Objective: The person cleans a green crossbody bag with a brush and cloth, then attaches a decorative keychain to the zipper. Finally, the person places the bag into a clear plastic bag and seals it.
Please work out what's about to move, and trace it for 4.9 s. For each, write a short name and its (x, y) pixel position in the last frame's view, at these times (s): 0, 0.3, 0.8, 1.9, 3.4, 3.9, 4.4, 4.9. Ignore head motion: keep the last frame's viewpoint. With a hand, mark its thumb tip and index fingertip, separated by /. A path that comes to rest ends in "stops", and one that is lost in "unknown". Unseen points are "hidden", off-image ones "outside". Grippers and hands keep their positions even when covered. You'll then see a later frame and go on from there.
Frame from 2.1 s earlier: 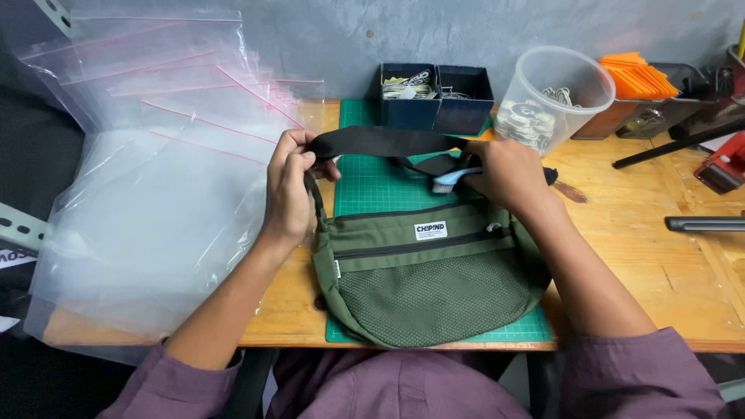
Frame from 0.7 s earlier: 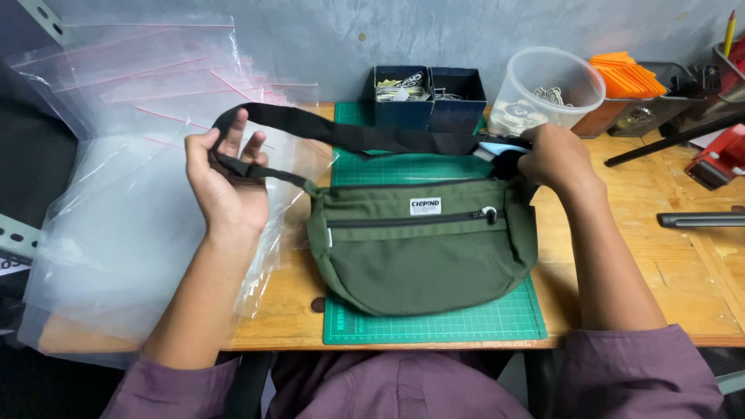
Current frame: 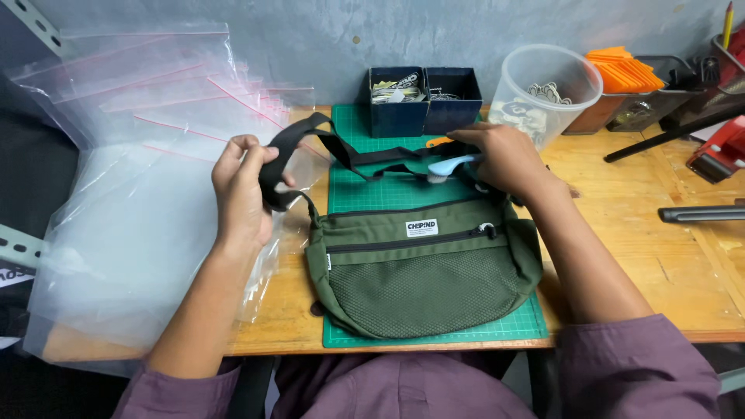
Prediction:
light blue brush: (458, 162) (480, 151) (490, 140) (425, 161) (452, 151) (586, 160) (589, 169) (593, 178)
left hand: (276, 153)/(260, 149) (282, 147)/(300, 140) (274, 178)/(275, 180) (317, 204)/(324, 195) (303, 200)/(310, 197) (314, 204)/(310, 172) (315, 200)/(312, 172) (305, 164)/(301, 148)
right hand: (476, 161)/(456, 137) (496, 157)/(504, 145) (518, 151)/(524, 142) (444, 160)/(440, 161) (456, 156)/(456, 146) (590, 166)/(594, 168) (528, 147)/(534, 143) (496, 160)/(518, 142)

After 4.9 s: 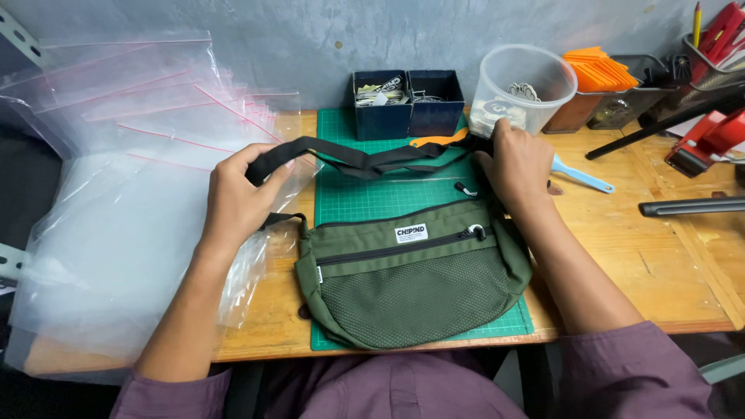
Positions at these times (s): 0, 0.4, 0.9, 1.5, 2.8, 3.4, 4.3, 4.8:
green crossbody bag with black strap: (414, 275) (414, 275) (415, 276) (415, 276) (412, 280) (412, 280) (410, 260) (409, 267)
left hand: (292, 168)/(287, 152) (291, 157)/(285, 154) (248, 139)/(245, 127) (259, 142)/(259, 132) (347, 204)/(364, 175) (357, 217)/(346, 200) (337, 196)/(327, 195) (334, 194)/(331, 182)
right hand: (482, 159)/(502, 141) (466, 153)/(459, 136) (468, 150)/(467, 140) (460, 147)/(452, 136) (379, 222)/(376, 210) (367, 172)/(356, 166) (418, 182)/(425, 169) (413, 191)/(408, 137)

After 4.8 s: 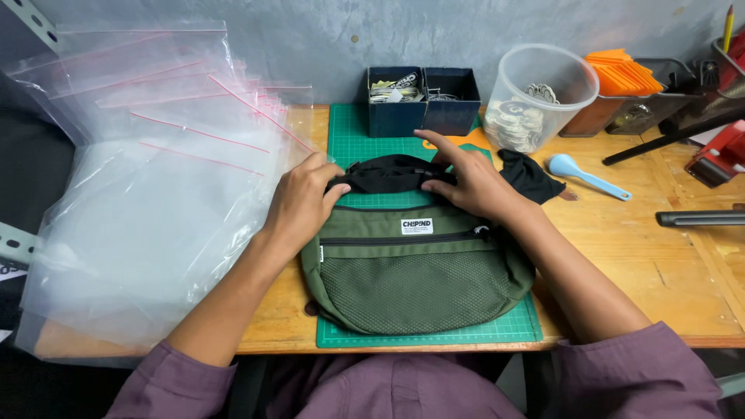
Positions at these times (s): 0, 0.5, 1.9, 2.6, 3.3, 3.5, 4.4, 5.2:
green crossbody bag with black strap: (418, 267) (417, 267) (419, 259) (423, 262) (409, 275) (409, 272) (400, 252) (401, 250)
left hand: (345, 190)/(342, 177) (358, 199)/(352, 151) (374, 214)/(362, 206) (376, 202)/(363, 200) (367, 204)/(355, 207) (370, 212)/(353, 214) (383, 226)/(373, 215) (410, 260)/(393, 207)
right hand: (425, 189)/(422, 135) (415, 190)/(416, 172) (416, 184)/(413, 169) (411, 192)/(419, 203) (420, 217)/(424, 224) (416, 210)/(419, 220) (415, 205)/(424, 199) (397, 230)/(396, 201)

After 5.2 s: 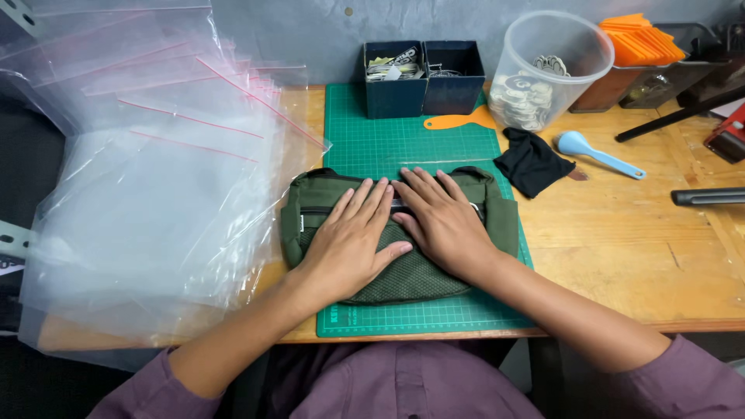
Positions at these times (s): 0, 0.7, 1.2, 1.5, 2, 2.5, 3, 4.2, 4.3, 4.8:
green crossbody bag with black strap: (399, 236) (403, 206) stops
left hand: (409, 247)/(390, 192) (390, 213)/(392, 162) (398, 214)/(391, 162) (408, 211)/(391, 162) (405, 210)/(391, 163) (397, 214)/(392, 165) (410, 210)/(424, 199) (456, 151)/(462, 152) (456, 150)/(465, 149) (464, 150)/(465, 148)
right hand: (395, 216)/(394, 186) (390, 214)/(393, 208) (397, 205)/(401, 205) (409, 201)/(410, 199) (397, 205)/(404, 204) (396, 213)/(405, 209) (481, 152)/(490, 147) (484, 143)/(479, 140) (483, 142)/(480, 138) (476, 150)/(483, 119)

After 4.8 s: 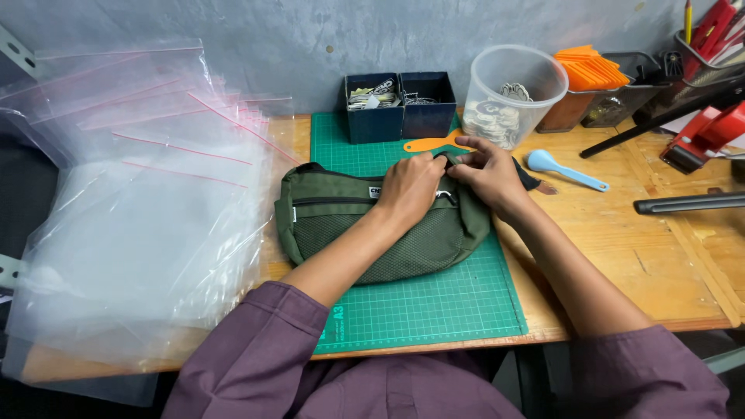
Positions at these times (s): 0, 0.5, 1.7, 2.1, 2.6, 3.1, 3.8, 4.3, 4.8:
right hand: (451, 171)/(456, 142) (449, 175)/(464, 129) (462, 172)/(465, 138) (453, 171)/(451, 142) (452, 174)/(460, 136) (455, 176)/(458, 139) (457, 178)/(459, 142) (460, 172)/(459, 147) (454, 175)/(458, 140)

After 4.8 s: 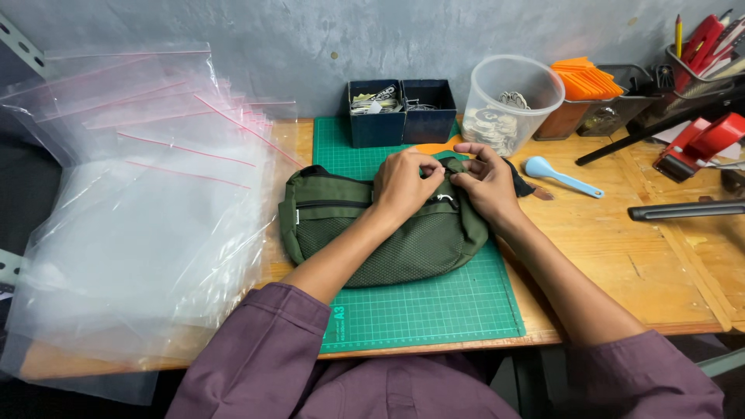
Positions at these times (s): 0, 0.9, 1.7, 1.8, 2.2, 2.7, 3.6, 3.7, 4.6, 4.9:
left hand: (439, 172)/(436, 176) (443, 172)/(440, 167) (433, 175)/(434, 165) (432, 172)/(432, 163) (436, 171)/(433, 168) (432, 174)/(431, 161) (437, 168)/(438, 169) (437, 165)/(439, 166) (437, 114)/(434, 127) (433, 176)/(424, 178)
right hand: (453, 179)/(457, 145) (455, 176)/(453, 151) (449, 177)/(443, 159) (449, 176)/(443, 157) (449, 176)/(444, 160) (444, 177)/(439, 160) (446, 178)/(442, 159) stops

